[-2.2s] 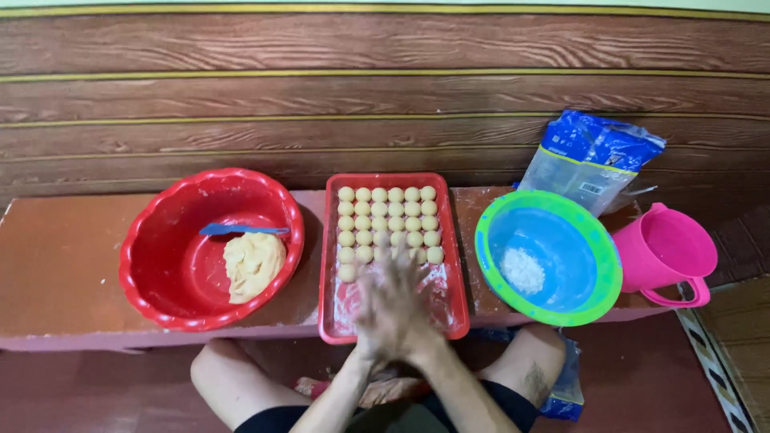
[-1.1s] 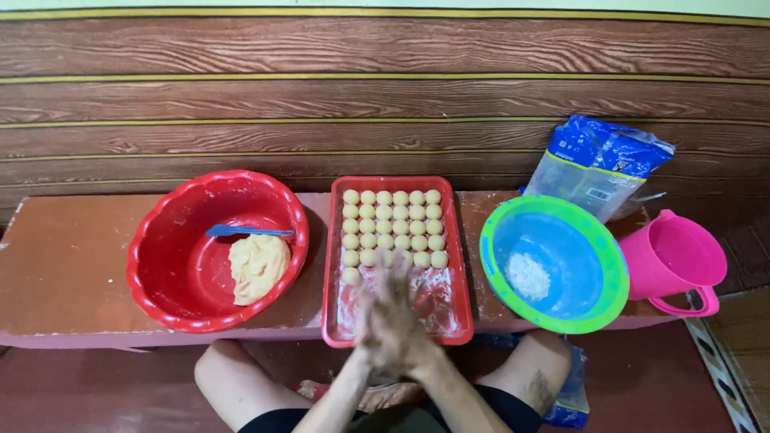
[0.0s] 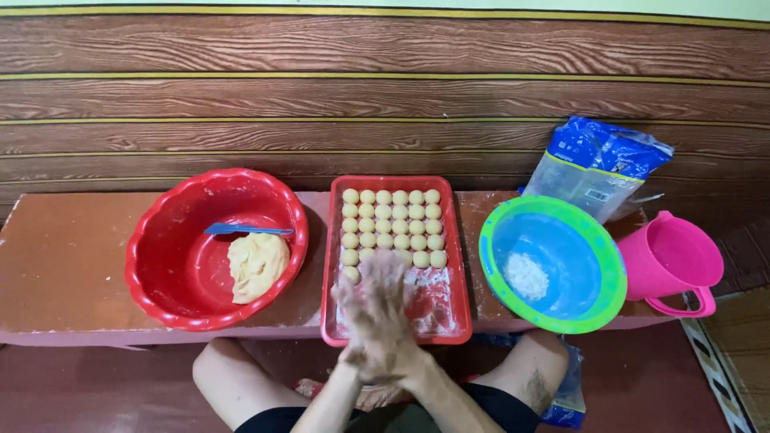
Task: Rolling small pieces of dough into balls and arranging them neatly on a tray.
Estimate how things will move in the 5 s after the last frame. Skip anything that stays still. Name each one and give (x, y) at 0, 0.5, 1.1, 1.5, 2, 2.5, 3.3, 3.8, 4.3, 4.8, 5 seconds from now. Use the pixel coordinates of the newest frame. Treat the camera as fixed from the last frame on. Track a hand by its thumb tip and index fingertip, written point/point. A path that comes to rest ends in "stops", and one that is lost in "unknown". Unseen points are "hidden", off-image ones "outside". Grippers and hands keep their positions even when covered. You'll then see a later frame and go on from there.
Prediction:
small dough ball: hidden hidden hidden hidden hidden (359, 331) (361, 326) (363, 297) (365, 273) (374, 268) (373, 269)
left hand: (331, 297)/(345, 267) (334, 289)/(371, 255) (317, 276)/(365, 246) (315, 285)/(363, 254) (356, 283)/(383, 262) (299, 287)/(358, 252) (306, 286)/(362, 261) (345, 311)/(347, 267) (327, 251)/(358, 236) (381, 274)/(375, 257) (377, 271)/(379, 260)
right hand: (350, 353)/(342, 284) (360, 324)/(358, 259) (338, 357)/(327, 285) (338, 365)/(322, 296) (350, 325)/(342, 257) (344, 347)/(336, 275) (348, 341)/(345, 275) (325, 314)/(336, 270) (355, 286)/(359, 264) (376, 276)/(379, 253) (371, 275)/(375, 257)

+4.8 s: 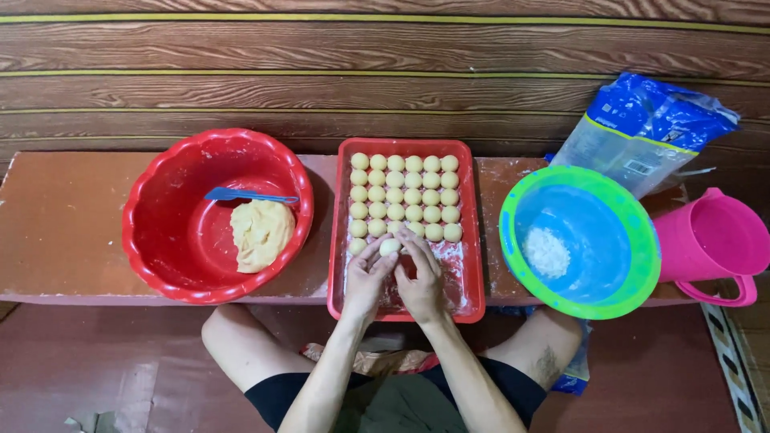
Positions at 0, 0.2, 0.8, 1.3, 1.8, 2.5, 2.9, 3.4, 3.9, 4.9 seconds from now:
small dough ball: (390, 248) (389, 249) (380, 254) (383, 275) (391, 297) (389, 308) (390, 305) (391, 303) (391, 300) (398, 297)
left hand: (397, 254)/(391, 235) (392, 251)/(395, 238) (384, 245)/(399, 247) (385, 259)/(386, 236) (346, 254)/(385, 217) (331, 264)/(388, 226) (359, 264)/(391, 231) (349, 272)/(403, 245) (335, 260)/(392, 233) (346, 258)/(394, 240)
right hand: (392, 257)/(396, 235) (386, 256)/(392, 238) (379, 260)/(385, 240) (398, 256)/(397, 227) (384, 307)/(391, 236) (376, 327)/(384, 246) (355, 348)/(358, 274) (361, 341)/(363, 263) (371, 320)/(374, 242) (378, 246)/(394, 206)

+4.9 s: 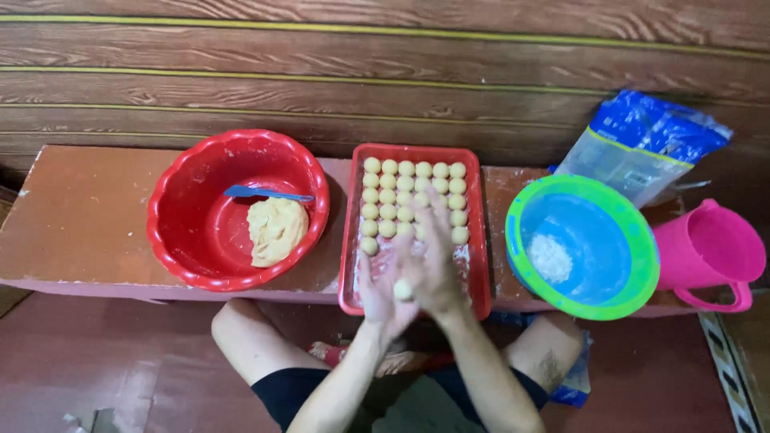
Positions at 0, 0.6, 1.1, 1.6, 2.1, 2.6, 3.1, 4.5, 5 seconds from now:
small dough ball: (403, 289) (392, 270) (410, 263) (400, 268) (412, 244) (382, 248) (382, 247) (380, 239) hidden
left hand: (355, 252)/(400, 237) (341, 241)/(383, 218) (389, 262)/(392, 249) (406, 266)/(411, 261) (358, 253)/(362, 242) (357, 259)/(359, 250) (359, 260)/(363, 253) (358, 257)/(359, 248) (284, 246)/(255, 204)
right hand: (387, 238)/(403, 201) (385, 282)/(392, 260) (402, 274)/(417, 246) (399, 276)/(402, 254) (399, 255)/(409, 233) (378, 257)/(378, 246) (378, 258)/(378, 242) (381, 244)/(387, 227) (298, 198)/(290, 189)

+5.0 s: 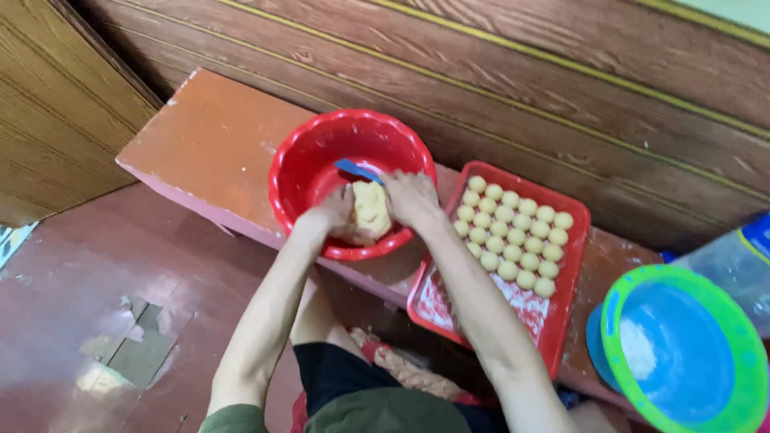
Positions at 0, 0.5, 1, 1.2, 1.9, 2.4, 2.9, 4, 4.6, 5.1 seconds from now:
large lump of yellow dough: (367, 213) (373, 223) (377, 219) (376, 221) (388, 249) (382, 251) (392, 255) (349, 246) (373, 270) (374, 242)
blue plastic spatula: (362, 172) (367, 150) (372, 145) (378, 139) (382, 176) (388, 186) (388, 180) (384, 191) (382, 192) (388, 187)
red scalloped basin: (353, 184) (346, 188) (349, 188) (348, 189) (359, 220) (360, 221) (364, 217) (361, 227) (359, 225) (363, 220)
left hand: (360, 234)/(348, 184) (364, 247)/(382, 188) (370, 247)/(377, 185) (369, 237)/(373, 190) (378, 260)/(380, 231) (365, 264)/(375, 233) (394, 278)/(407, 218) (354, 246)/(337, 231) (374, 286)/(377, 250) (378, 234)/(373, 219)
right hand: (393, 196)/(389, 184) (395, 181)/(392, 161) (394, 172)/(392, 163) (395, 171)/(398, 172) (411, 198)/(415, 206) (414, 204)/(415, 209) stops

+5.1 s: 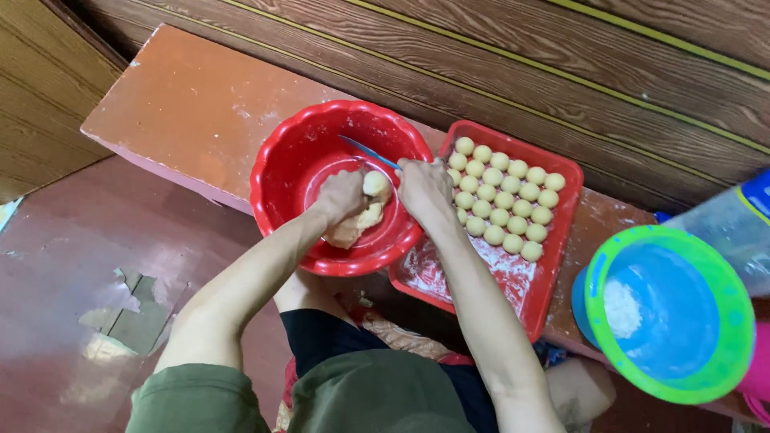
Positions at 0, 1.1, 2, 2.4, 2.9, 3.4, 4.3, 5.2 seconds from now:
large lump of yellow dough: (362, 212) (382, 220) (368, 213) (352, 212) (360, 223) (376, 225) (373, 227) (376, 220)
left hand: (366, 203)/(361, 188) (369, 223)/(390, 190) (363, 210)/(371, 175) (347, 222)/(343, 171) (367, 234)/(369, 187) (403, 221)/(393, 189) (377, 247)/(378, 189) (389, 217)/(381, 191)

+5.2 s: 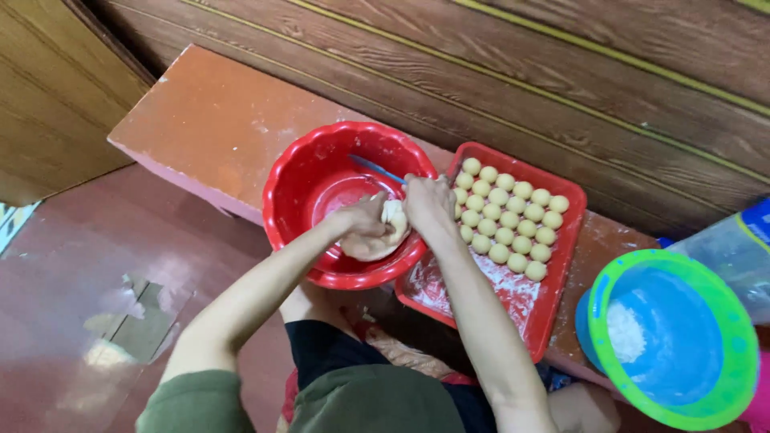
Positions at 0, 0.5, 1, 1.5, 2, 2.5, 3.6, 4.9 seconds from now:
large lump of yellow dough: (380, 235) (372, 246) (379, 244) (375, 222) (351, 246) (375, 255) (376, 195) (355, 194)
left hand: (393, 233)/(386, 208) (371, 263)/(383, 198) (388, 239)/(400, 213) (375, 214)/(387, 204) (346, 255)/(338, 202) (357, 261)/(388, 231) (372, 247)/(381, 189) (357, 220)/(364, 197)

